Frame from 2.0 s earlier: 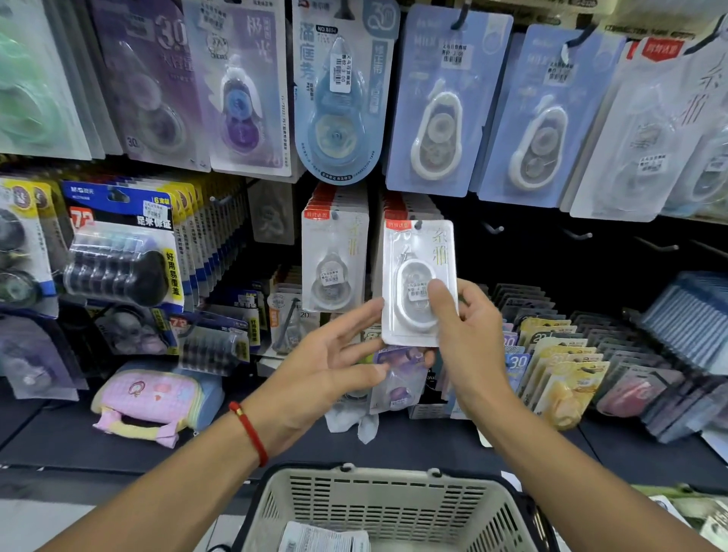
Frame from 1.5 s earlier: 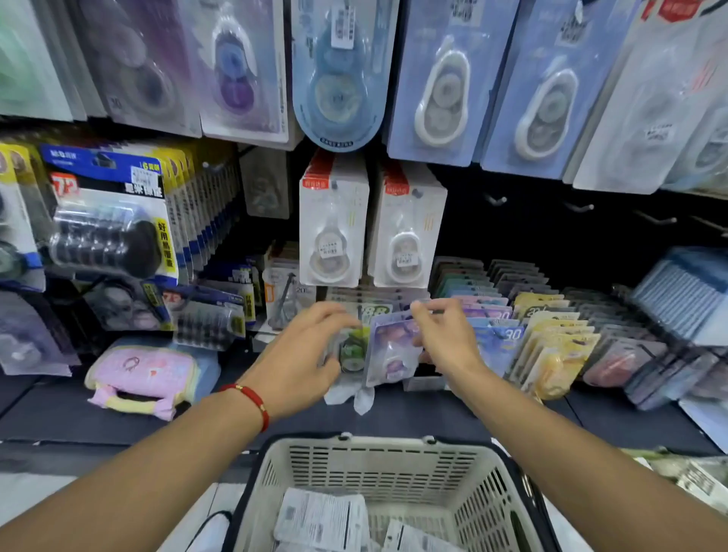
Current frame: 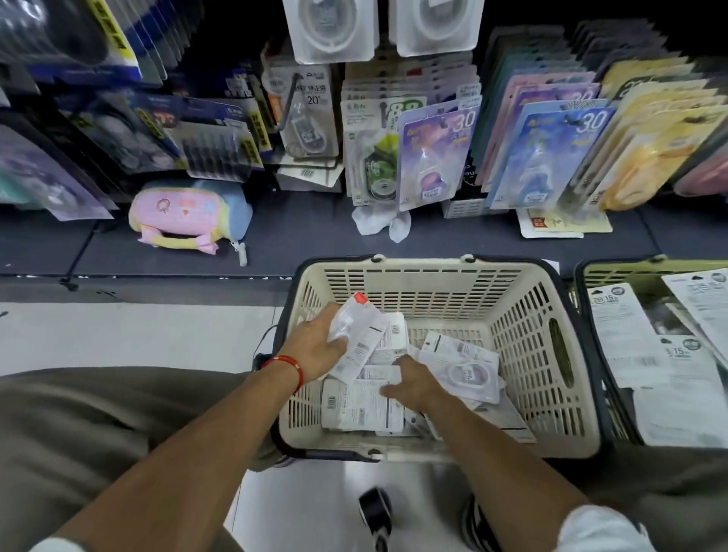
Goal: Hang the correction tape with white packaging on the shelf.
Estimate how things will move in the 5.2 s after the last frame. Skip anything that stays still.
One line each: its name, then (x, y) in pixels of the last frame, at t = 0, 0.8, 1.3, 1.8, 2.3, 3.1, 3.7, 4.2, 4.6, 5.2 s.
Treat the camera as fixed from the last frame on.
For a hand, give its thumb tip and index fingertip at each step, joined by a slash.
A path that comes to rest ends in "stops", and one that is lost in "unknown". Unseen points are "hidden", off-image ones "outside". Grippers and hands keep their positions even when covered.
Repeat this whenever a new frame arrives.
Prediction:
white correction tape pack: hidden hidden hidden hidden (452, 377) outside outside outside stops
white correction tape pack: hidden hidden (430, 300) (356, 299) (365, 331) (342, 39) outside (381, 1) outside outside
left hand: (343, 334)/(348, 312) (395, 334)/(401, 283) (361, 291)/(347, 279) (372, 284)/(373, 292) (382, 336)/(367, 325) (382, 47)/(333, 9) outside (412, 23)/outside (500, 1)/outside outside
right hand: (383, 389)/(393, 371) (427, 288)/(416, 294) (462, 294)/(451, 290) (393, 299)/(369, 298) (439, 396)/(460, 365) outside outside (455, 10)/(450, 26) (558, 6)/outside outside

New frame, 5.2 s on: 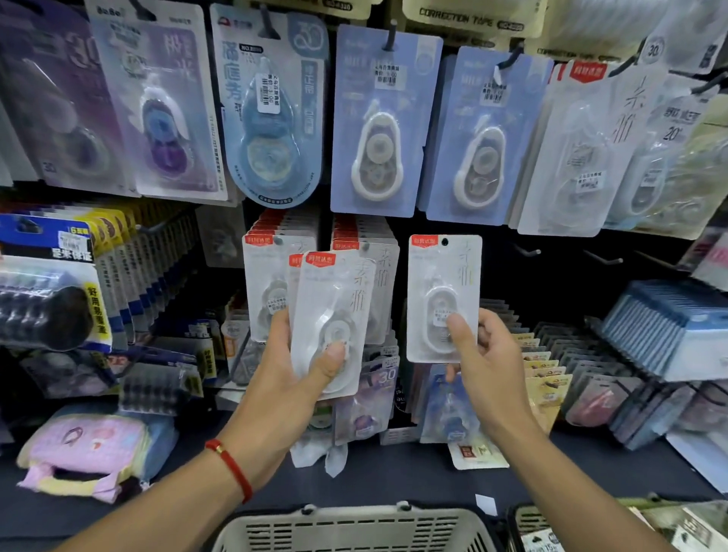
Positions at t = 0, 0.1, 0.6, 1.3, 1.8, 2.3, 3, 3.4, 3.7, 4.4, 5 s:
white correction tape pack: (444, 298) (443, 298) (421, 268) (424, 240) (424, 240) hidden hidden hidden hidden hidden hidden
white correction tape pack: (332, 323) (324, 324) (312, 322) (411, 348) (457, 311) (417, 254) (417, 254) (417, 254) hidden hidden hidden
white correction tape pack: hidden hidden hidden (342, 327) (346, 341) (350, 338) (447, 310) (451, 306) (422, 262) stops
left hand: (341, 341)/(321, 296) (337, 345)/(318, 303) (333, 339)/(310, 298) (389, 363)/(372, 335) (357, 371)/(349, 328) (355, 374)/(348, 332) (401, 427)/(400, 350) (397, 426)/(401, 351) (358, 396)/(388, 346) outside outside
right hand: (455, 314)/(449, 314) (451, 311)/(448, 313) (428, 279)/(438, 276) (407, 373)/(396, 355) (457, 319)/(455, 318) (422, 340)/(421, 336) (452, 334)/(450, 323) (457, 319)/(453, 313) (432, 319)/(434, 330) outside outside

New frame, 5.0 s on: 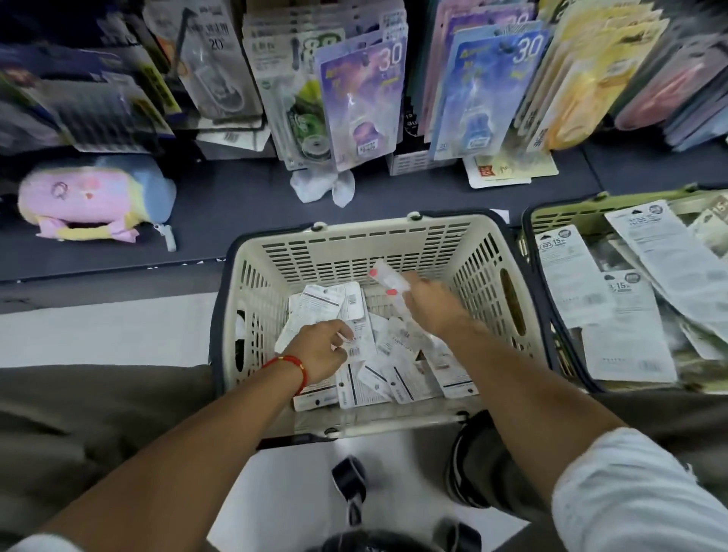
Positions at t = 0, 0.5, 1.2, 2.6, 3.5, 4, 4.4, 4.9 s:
white correction tape pack: hidden hidden hidden (396, 129) outside outside outside outside
left hand: (337, 350)/(350, 338) (362, 326)/(354, 305) (352, 312)/(340, 292) (406, 121)/(360, 81) outside outside outside outside
right hand: (410, 292)/(406, 282) (395, 275)/(389, 301) (429, 297)/(416, 292) (434, 53)/(406, 105) outside outside outside (325, 7)/outside

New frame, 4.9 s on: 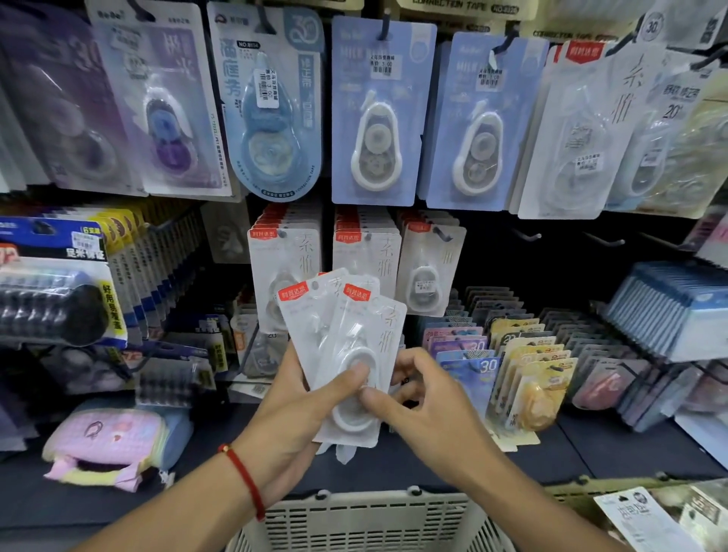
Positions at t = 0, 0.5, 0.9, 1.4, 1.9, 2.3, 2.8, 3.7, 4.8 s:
white correction tape pack: (358, 364) (457, 295) (448, 294) (429, 264) (418, 238) (414, 249) (414, 249) hidden hidden
white correction tape pack: (309, 322) (321, 344) (320, 343) (307, 334) (300, 330) (354, 349) (454, 301) (436, 284) hidden
white correction tape pack: hidden (360, 303) (360, 301) (348, 293) (342, 291) (343, 315) (344, 342) (367, 341) (431, 270)
left hand: (370, 368)/(352, 322) (342, 347)/(333, 318) (341, 346)/(332, 319) (330, 351)/(320, 312) (325, 346)/(314, 311) (378, 381)/(347, 335) (342, 364)/(342, 338) (362, 376)/(354, 345) (346, 371)/(372, 308)
right hand: (362, 389)/(379, 366) (467, 309)/(479, 280) (470, 312)/(461, 296) (420, 309)/(413, 274) (415, 293)/(396, 248) (382, 370)/(380, 357) (459, 333)/(455, 318) (392, 362)/(384, 368) (438, 334)/(437, 295)

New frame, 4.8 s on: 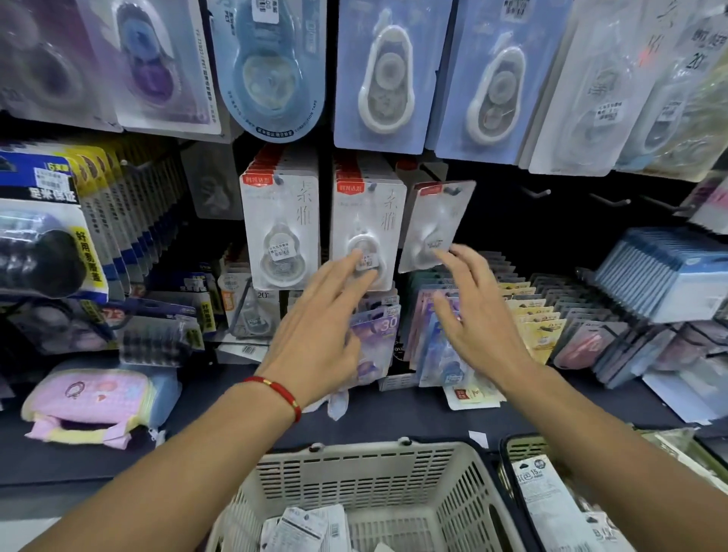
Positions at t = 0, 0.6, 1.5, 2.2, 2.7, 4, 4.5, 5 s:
white correction tape pack: (436, 225) (421, 197) (415, 254) stops
white correction tape pack: hidden hidden hidden hidden hidden hidden outside (423, 460)
white correction tape pack: hidden hidden hidden hidden hidden outside outside (328, 531)
left hand: (346, 328)/(373, 264) (340, 345)/(370, 283) outside outside outside outside outside (324, 541)/(324, 498)
right hand: (438, 292)/(439, 253) (418, 252)/(408, 211) outside outside outside outside (333, 550)/(329, 530) (433, 444)/(446, 455)

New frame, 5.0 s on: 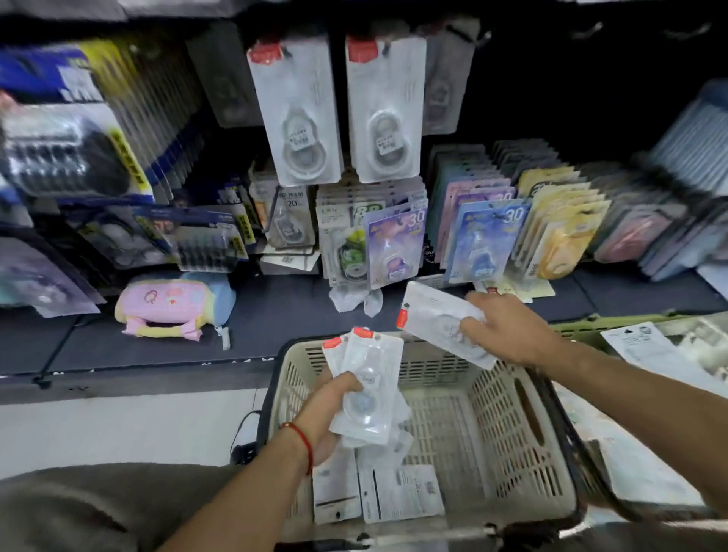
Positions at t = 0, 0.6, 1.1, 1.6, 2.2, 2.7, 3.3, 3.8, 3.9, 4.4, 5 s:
white correction tape pack: (448, 324) (453, 153) (489, 88) (458, 32) (458, 32) hidden hidden hidden hidden hidden hidden
white correction tape pack: (367, 385) hidden outside outside hidden outside outside (445, 11) outside stops
white correction tape pack: hidden hidden (325, 132) (332, 133) (357, 171) (369, 175) (363, 170) (371, 174) (375, 175) (474, 124) (473, 103)
white correction tape pack: hidden hidden hidden hidden (314, 80) (326, 81) (322, 75) (330, 82) (335, 80) (355, 159) (377, 154)
left hand: (365, 392)/(364, 367) (408, 194)/(387, 130) (365, 161)/(339, 103) (383, 168)/(349, 117) (369, 172)/(349, 124) (370, 177)/(354, 136) (368, 175)/(349, 130) (378, 178)/(359, 136) (383, 177)/(362, 132) (377, 195)/(359, 138) (376, 204)/(357, 158)
right hand: (461, 319)/(473, 328) (478, 172)/(464, 193) (512, 113)/(497, 139) (459, 185)/(454, 184) (435, 174)/(447, 155) (501, 109)/(509, 101) (454, 162)/(448, 119) (452, 143)/(442, 114) (448, 136)/(440, 125) (463, 149)/(472, 137) (479, 177)/(484, 177)

